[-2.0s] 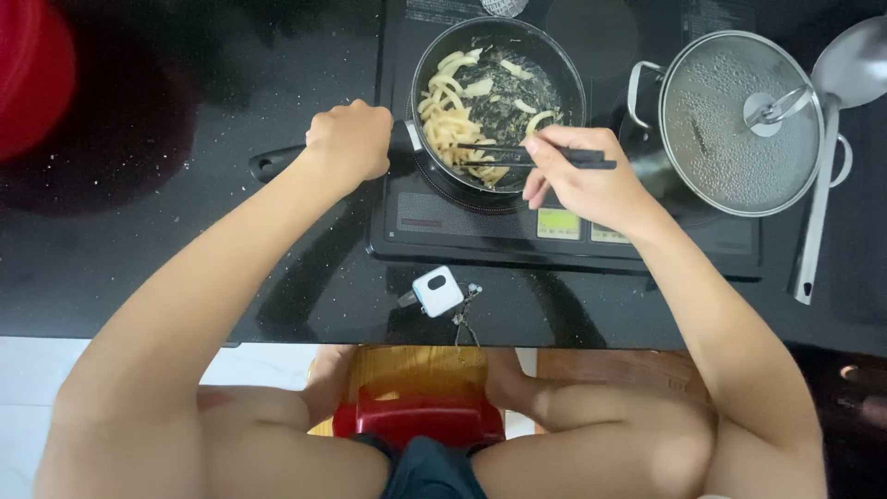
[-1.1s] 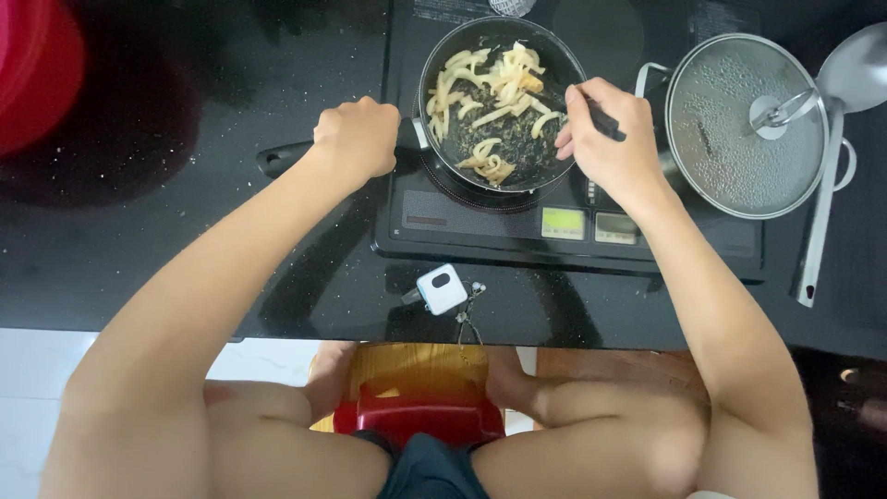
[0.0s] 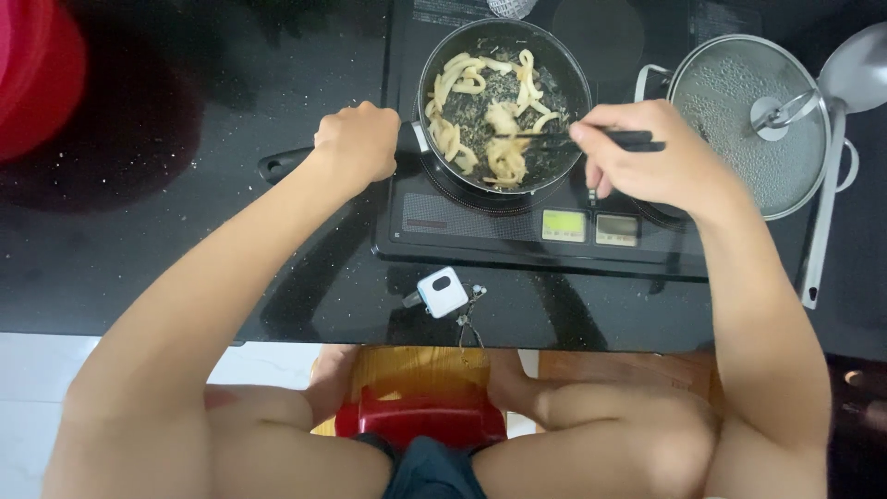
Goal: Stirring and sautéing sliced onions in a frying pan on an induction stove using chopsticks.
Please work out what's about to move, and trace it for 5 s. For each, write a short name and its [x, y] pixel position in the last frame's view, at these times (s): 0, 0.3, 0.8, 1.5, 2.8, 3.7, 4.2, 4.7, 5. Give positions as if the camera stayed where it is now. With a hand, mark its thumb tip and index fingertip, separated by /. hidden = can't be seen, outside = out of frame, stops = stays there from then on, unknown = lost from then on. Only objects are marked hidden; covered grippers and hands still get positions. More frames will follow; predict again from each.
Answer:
pair of black chopsticks: [579, 140] [600, 120] [567, 163] [601, 121] [609, 126] [538, 112] [548, 155] [549, 146] [546, 148]
sliced onions: [485, 118] [496, 117] [476, 119] [489, 107] [497, 104] [478, 98] [492, 115] stops
right hand: [583, 134]/[570, 159] [592, 118]/[589, 144] [561, 156]/[545, 185] [597, 98]/[587, 131] [602, 111]/[597, 148] [529, 106]/[524, 133] [547, 149]/[536, 175] [550, 127]/[539, 160] [553, 131]/[535, 155]

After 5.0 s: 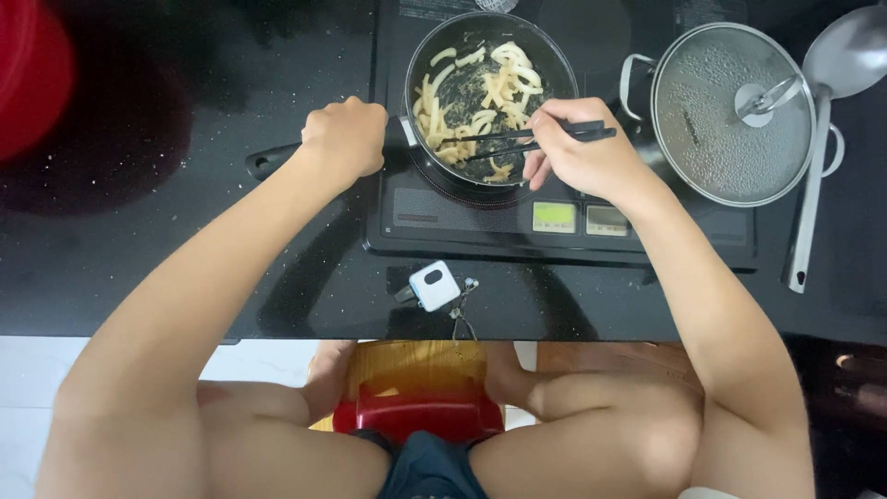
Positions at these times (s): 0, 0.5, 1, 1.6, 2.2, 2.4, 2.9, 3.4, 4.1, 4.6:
right hand: [537, 122]/[521, 147] [534, 128]/[517, 151] [533, 129]/[516, 156] [532, 132]/[517, 158] [533, 132]/[518, 158] [533, 133]/[516, 160] [533, 135]/[516, 161] [532, 135]/[518, 163] stops

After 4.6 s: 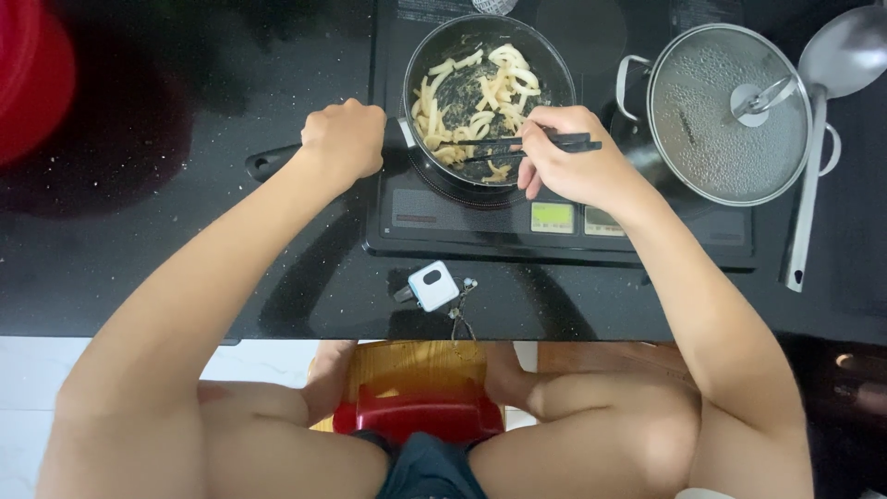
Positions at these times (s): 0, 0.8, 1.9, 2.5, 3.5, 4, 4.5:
pair of black chopsticks: [523, 146] [567, 189] [648, 202] [670, 187] [574, 129] [578, 133] [562, 136]
left hand: [354, 147]/[357, 147] [363, 155]/[360, 149] [370, 162]/[365, 145] [366, 161]/[364, 144] [366, 158]/[367, 150] [366, 158]/[368, 148] [358, 143]/[360, 149]
right hand: [528, 134]/[517, 167] [587, 186]/[563, 189] [669, 196]/[648, 203] [693, 171]/[665, 185] [565, 108]/[565, 161] [560, 115]/[572, 162] [540, 109]/[541, 150]

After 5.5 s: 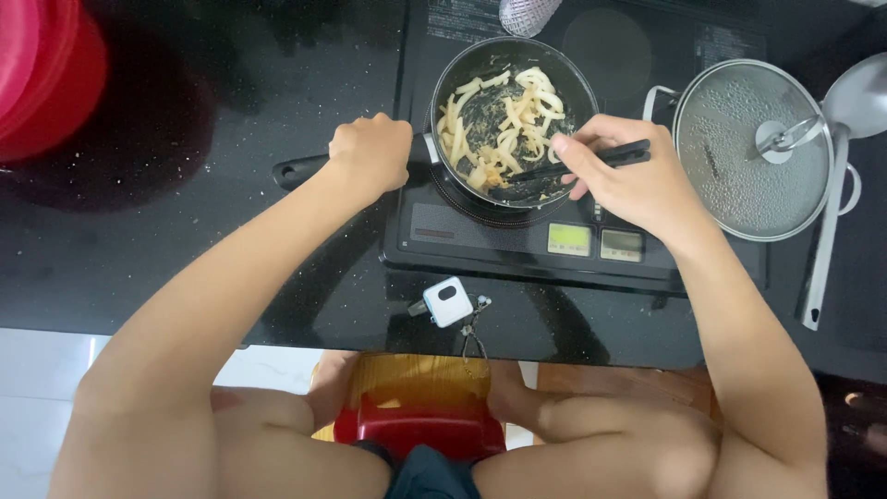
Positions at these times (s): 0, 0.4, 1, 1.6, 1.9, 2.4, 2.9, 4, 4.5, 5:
pair of black chopsticks: [575, 165] [581, 167] [580, 146] [547, 140] [516, 182] [527, 190] [578, 129] [621, 136] [613, 163] [627, 157]
sliced onions: [500, 130] [500, 131] [498, 131] [493, 122] [491, 124] [492, 127] [498, 127] [509, 146] [499, 153] [494, 149]
left hand: [380, 156]/[383, 161] [382, 161]/[382, 162] [381, 157]/[384, 161] [384, 161]/[386, 163] [381, 161]/[383, 165] [382, 159]/[385, 166] [390, 170]/[390, 155] stops
right hand: [560, 139]/[561, 160] [575, 152]/[568, 183] [568, 144]/[574, 157] [540, 154]/[554, 159] [504, 206]/[516, 207] [529, 194]/[523, 208] [576, 115]/[578, 137] [614, 126]/[609, 154] [604, 152]/[598, 179] [621, 147]/[610, 169]

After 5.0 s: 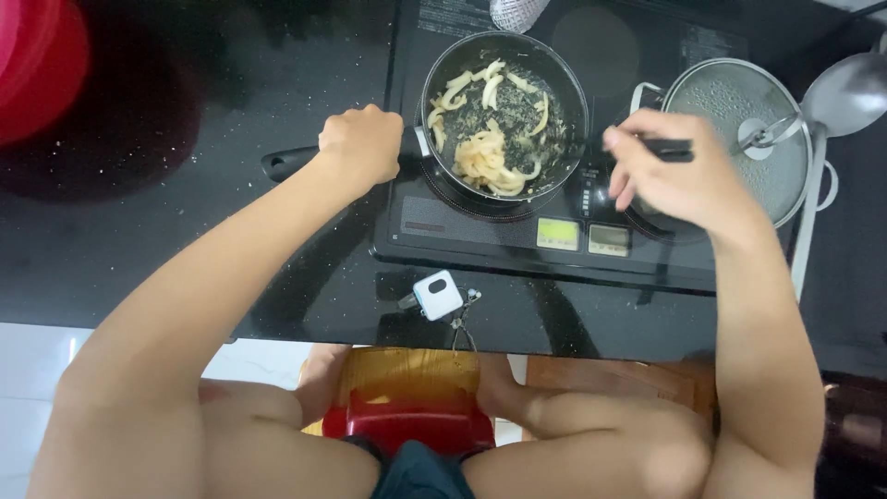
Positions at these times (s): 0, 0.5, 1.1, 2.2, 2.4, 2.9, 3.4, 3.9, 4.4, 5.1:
pair of black chopsticks: [615, 150] [576, 158] [593, 123] [551, 174] stops
sliced onions: [485, 141] [477, 134] [471, 122] stops
left hand: [382, 163]/[380, 151] [369, 151]/[374, 157] stops
right hand: [609, 140]/[598, 162] [580, 136]/[562, 168] [595, 108]/[580, 119] [552, 170]/[541, 186] stops

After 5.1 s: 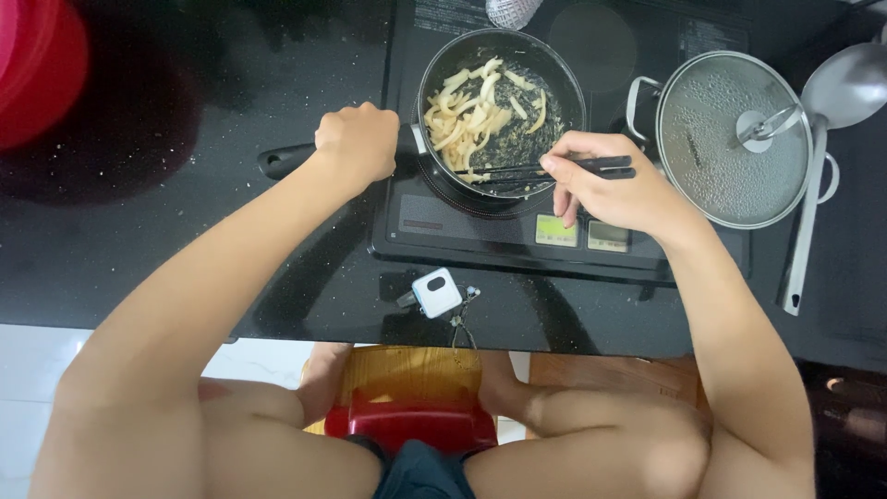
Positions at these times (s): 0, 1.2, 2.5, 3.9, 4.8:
pair of black chopsticks: [547, 172] [547, 172] [548, 172] [547, 172] [574, 114]
sliced onions: [470, 116] [470, 116] [470, 116] [470, 116] [480, 101]
right hand: [550, 165]/[536, 180] [548, 164]/[535, 176] [546, 165]/[536, 181] [545, 165]/[537, 181] [565, 108]/[558, 120]

